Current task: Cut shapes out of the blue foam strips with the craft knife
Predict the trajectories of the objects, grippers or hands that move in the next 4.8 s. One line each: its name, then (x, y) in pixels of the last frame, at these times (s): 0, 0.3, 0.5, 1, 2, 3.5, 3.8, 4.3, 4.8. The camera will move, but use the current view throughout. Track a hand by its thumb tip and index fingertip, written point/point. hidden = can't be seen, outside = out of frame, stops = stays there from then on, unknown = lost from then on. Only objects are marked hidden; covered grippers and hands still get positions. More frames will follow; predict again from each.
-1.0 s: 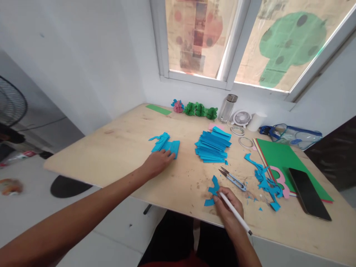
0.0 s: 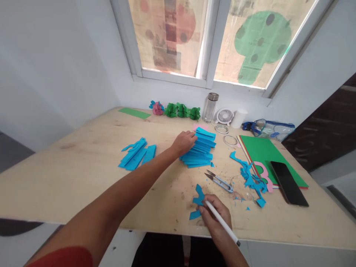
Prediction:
white pen: (222, 222) (222, 223) (222, 223) (222, 222) (222, 215) (196, 214) (193, 215) (191, 213) (190, 212)
folded blue strip: hidden hidden hidden (193, 150) (188, 189) stops
blue cut-out template shape: (198, 202) (198, 202) (198, 202) (198, 202) (200, 194) (187, 194) stops
left hand: (193, 143)/(193, 143) (194, 140)/(194, 143) (192, 143)/(191, 146) (180, 148)/(181, 153) (175, 192)/(184, 188) (177, 201)/(185, 191) stops
right hand: (198, 207)/(198, 206) (198, 207)/(197, 207) (198, 207)/(197, 208) (199, 207)/(198, 206) (200, 201)/(203, 197) (196, 202)/(192, 193) (195, 204)/(189, 193) (195, 206)/(187, 191) (192, 206)/(186, 193)

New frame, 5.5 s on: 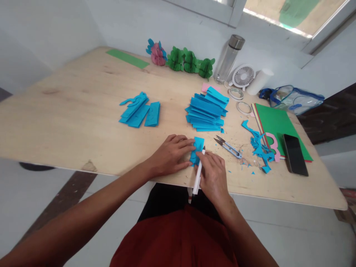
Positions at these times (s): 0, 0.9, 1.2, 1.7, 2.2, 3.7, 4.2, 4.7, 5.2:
white pen: (199, 171) (198, 166) stops
right hand: (201, 167)/(194, 155) (200, 160)/(195, 149) stops

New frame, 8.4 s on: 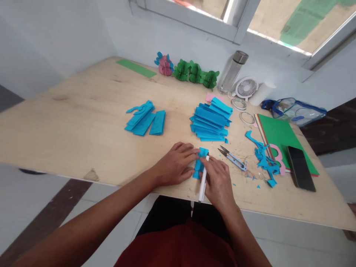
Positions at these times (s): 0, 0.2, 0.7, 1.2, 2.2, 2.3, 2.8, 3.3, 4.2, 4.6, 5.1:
white pen: (204, 179) (204, 178) (204, 178) (204, 178) (221, 173) (227, 165) (222, 151) (219, 151) stops
right hand: (205, 174)/(199, 161) (205, 174)/(199, 160) (205, 174)/(198, 161) (205, 173)/(198, 160) (211, 164)/(208, 153) (214, 158)/(211, 150) (208, 147)/(207, 147) (206, 148)/(205, 148) stops

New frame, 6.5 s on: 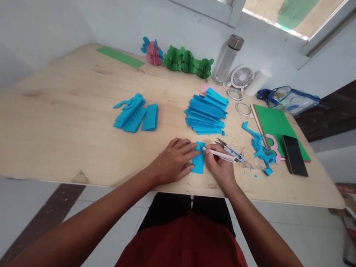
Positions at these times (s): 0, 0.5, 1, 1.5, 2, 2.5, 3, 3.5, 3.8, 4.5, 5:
white pen: (221, 155) (221, 157) (223, 160) (222, 163) (223, 166) (222, 167) (220, 167) (221, 167) (221, 168) (224, 172) (224, 175)
right hand: (207, 150)/(204, 150) (207, 152)/(205, 152) (209, 155)/(206, 155) (209, 157)/(206, 156) (208, 160)/(205, 159) (207, 161)/(204, 161) (208, 161)/(204, 162) (207, 162)/(203, 161) (208, 162)/(204, 162) (209, 166)/(206, 164) (210, 168)/(206, 167)

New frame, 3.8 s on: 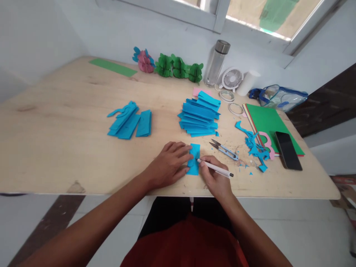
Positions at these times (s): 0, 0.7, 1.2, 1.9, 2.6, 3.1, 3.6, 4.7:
white pen: (215, 168) (218, 172) (218, 175) (218, 177) (218, 177) (217, 178) (216, 181) (218, 184)
right hand: (202, 163)/(198, 163) (204, 166)/(201, 165) (204, 169)/(201, 168) (205, 170)/(201, 169) (205, 170)/(201, 169) (206, 171)/(200, 170) (205, 174)/(200, 173) (205, 176)/(201, 178)

